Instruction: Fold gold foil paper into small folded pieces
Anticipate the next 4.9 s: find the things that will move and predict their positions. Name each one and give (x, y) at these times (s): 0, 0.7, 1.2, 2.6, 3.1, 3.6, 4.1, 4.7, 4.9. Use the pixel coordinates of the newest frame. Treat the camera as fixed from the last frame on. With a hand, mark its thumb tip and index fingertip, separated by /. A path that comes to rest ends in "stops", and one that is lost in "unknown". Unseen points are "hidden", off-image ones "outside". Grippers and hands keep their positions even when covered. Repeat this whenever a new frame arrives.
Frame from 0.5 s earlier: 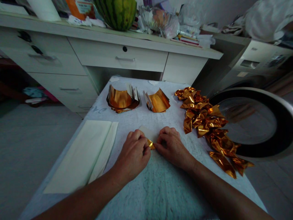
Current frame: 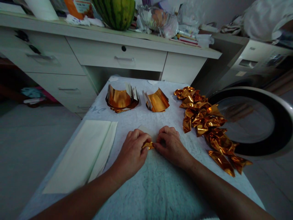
gold foil paper sheet with white backing: (149, 141) (148, 141) (150, 140) (148, 138) (147, 136) (148, 131) (151, 137) stops
left hand: (144, 147)/(151, 144) (148, 146)/(154, 145) (147, 146)/(154, 145) (141, 137)/(140, 125) (139, 136)/(142, 121) (144, 135)/(141, 122) (138, 145)/(146, 125) (149, 151)/(153, 154) (146, 154)/(149, 158)
right hand: (155, 144)/(158, 145) (154, 143)/(157, 142) (158, 144)/(156, 130) (153, 144)/(157, 126) (156, 144)/(158, 124) (160, 134)/(159, 136) (160, 133)/(165, 126) (158, 138)/(157, 135) (158, 140)/(155, 141)

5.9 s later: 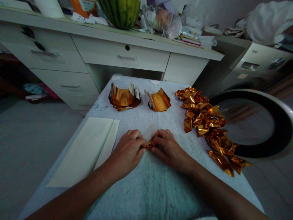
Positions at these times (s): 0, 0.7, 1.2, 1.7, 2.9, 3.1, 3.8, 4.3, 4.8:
gold foil paper sheet with white backing: (149, 138) (149, 138) (149, 138) (148, 140) (150, 143) (149, 143) (153, 139) (151, 138) (152, 132)
left hand: (144, 149)/(146, 152) (144, 146)/(143, 151) (143, 146)/(143, 150) (141, 148)/(151, 142) (143, 147)/(150, 144) (142, 146)/(150, 145) (147, 146)/(150, 145) (146, 145)/(147, 131) (147, 139)/(144, 120)
right hand: (153, 148)/(153, 150) (152, 146)/(154, 149) (152, 146)/(154, 148) (153, 145)/(153, 143) (152, 146)/(150, 138) (156, 146)/(150, 136) (165, 137)/(161, 132) (159, 135)/(157, 129) (161, 133)/(164, 128)

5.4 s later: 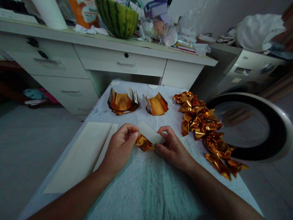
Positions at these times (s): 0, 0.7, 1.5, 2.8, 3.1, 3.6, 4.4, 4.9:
left hand: (139, 132)/(138, 133) (145, 139)/(145, 126) (141, 142)/(150, 133) (144, 148)/(145, 149) (146, 150)/(145, 150) (145, 150)/(146, 149) (145, 148)/(146, 148) (146, 148)/(148, 147)
right hand: (154, 146)/(158, 136) (159, 152)/(159, 137) (154, 153)/(148, 155) (148, 144)/(147, 141) (149, 145)/(146, 140) (152, 147)/(153, 147) (150, 144)/(152, 146) (150, 144)/(151, 145)

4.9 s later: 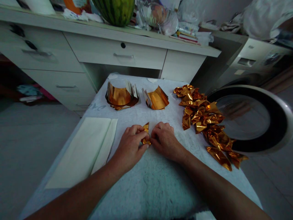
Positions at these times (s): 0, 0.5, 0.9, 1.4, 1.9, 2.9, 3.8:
left hand: (146, 143)/(149, 142) (146, 144)/(149, 140) (146, 144)/(149, 139) (145, 144)/(149, 140) (144, 144)/(148, 140) (143, 138)/(144, 128) (137, 134)/(144, 130)
right hand: (151, 138)/(152, 140) (150, 140)/(153, 133) (155, 138)/(153, 125) (157, 138)/(155, 122) (156, 138)/(156, 120) (157, 128)/(157, 128) (154, 137)/(150, 139)

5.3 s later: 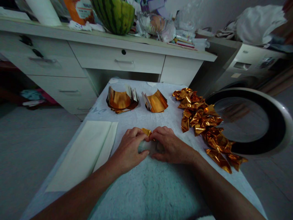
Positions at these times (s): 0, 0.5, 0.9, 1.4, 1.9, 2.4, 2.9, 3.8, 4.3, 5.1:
left hand: (146, 150)/(149, 142) (146, 150)/(149, 142) (145, 145)/(149, 143) (148, 146)/(149, 147) (147, 144)/(148, 146) stops
right hand: (154, 155)/(148, 143) (155, 150)/(149, 143) (155, 150)/(150, 143) (157, 147)/(154, 146) (154, 140)/(152, 141) (159, 137)/(152, 137) (156, 140)/(150, 139) (154, 141)/(150, 139) stops

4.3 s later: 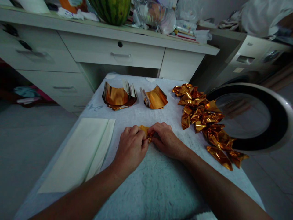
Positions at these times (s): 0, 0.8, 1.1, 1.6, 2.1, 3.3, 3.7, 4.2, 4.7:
left hand: (145, 139)/(145, 143) (144, 141)/(147, 140) (144, 142)/(147, 140) (143, 143)/(147, 140) (143, 144)/(147, 141) (135, 135)/(140, 134) (136, 137)/(139, 135) (137, 138)/(141, 140) (133, 145)/(144, 132)
right hand: (153, 138)/(149, 136) (154, 138)/(148, 134) (149, 141)/(147, 133) (155, 140)/(147, 128) (160, 142)/(150, 138) (148, 143)/(146, 143) (153, 138)/(151, 141) (152, 140)/(152, 142) (156, 136)/(152, 138)

